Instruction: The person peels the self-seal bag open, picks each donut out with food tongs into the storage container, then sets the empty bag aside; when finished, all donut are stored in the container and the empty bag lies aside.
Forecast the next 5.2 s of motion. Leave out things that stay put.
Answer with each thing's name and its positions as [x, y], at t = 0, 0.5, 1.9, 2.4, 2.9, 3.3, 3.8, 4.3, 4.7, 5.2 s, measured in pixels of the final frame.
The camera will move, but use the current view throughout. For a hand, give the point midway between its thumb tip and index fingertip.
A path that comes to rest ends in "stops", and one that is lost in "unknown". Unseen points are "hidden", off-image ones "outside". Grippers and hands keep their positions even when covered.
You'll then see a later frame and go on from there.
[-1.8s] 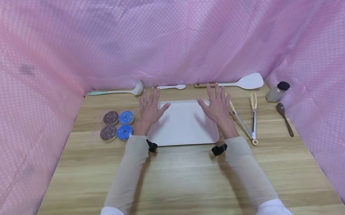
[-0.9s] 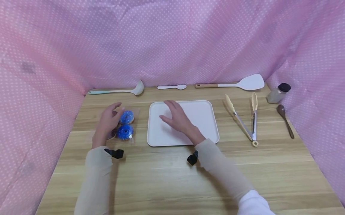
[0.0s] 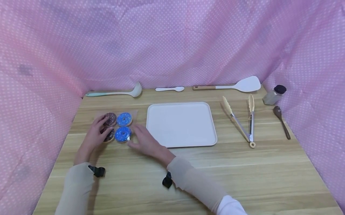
right hand: [126, 136] [123, 142] [132, 140] [127, 133] [132, 131] [130, 128] [128, 125] [134, 125] [131, 121] [131, 119]

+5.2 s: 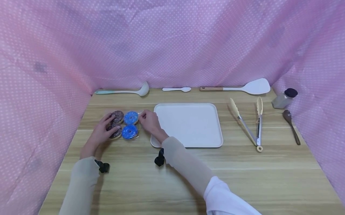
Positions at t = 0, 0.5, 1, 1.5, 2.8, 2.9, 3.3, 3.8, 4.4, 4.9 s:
right hand: [138, 118] [144, 117] [145, 116] [145, 116] [141, 126] [140, 126] [139, 131] [140, 133] unknown

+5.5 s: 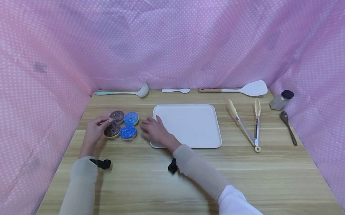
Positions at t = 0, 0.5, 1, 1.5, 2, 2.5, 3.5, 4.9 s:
metal food tongs with cream tips: [250, 125] [250, 125] [250, 125] [250, 125] [250, 125] [249, 124] [234, 115] [173, 124]
right hand: [138, 131] [151, 117] [183, 105] [215, 106] [242, 113] [250, 121] [232, 114] [170, 125]

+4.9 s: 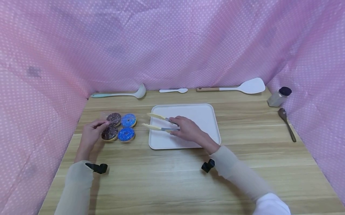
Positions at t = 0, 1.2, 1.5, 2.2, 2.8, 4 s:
metal food tongs with cream tips: [171, 125] [157, 126] [156, 126] [155, 125] [157, 125] [161, 129]
right hand: [168, 126] [156, 128] [155, 127] [154, 126] [156, 126] [160, 132]

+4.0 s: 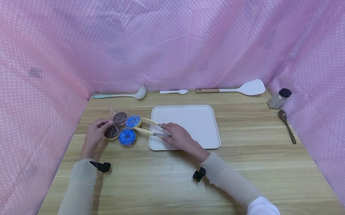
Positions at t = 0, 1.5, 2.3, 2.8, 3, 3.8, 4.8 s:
light blue sprinkled donut: [134, 122] [137, 122] [137, 122] [137, 121] [138, 121] [142, 125] [165, 115]
metal food tongs with cream tips: [161, 130] [162, 133] [161, 133] [160, 131] [161, 131] [169, 136] [189, 131]
right hand: [160, 133] [162, 135] [160, 134] [159, 133] [161, 133] [168, 137] [190, 133]

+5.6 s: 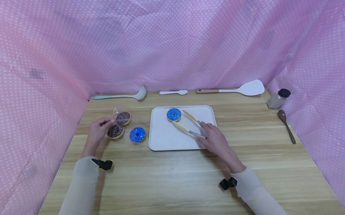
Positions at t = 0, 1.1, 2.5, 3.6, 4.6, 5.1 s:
dark blue sprinkled donut: [137, 135] [137, 135] [136, 135] [178, 110] [193, 112] [193, 112]
metal food tongs with cream tips: [197, 128] [168, 136] [162, 132] [206, 120] [218, 122] [201, 121]
right hand: [198, 130] [169, 138] [163, 133] [207, 121] [221, 122] [202, 122]

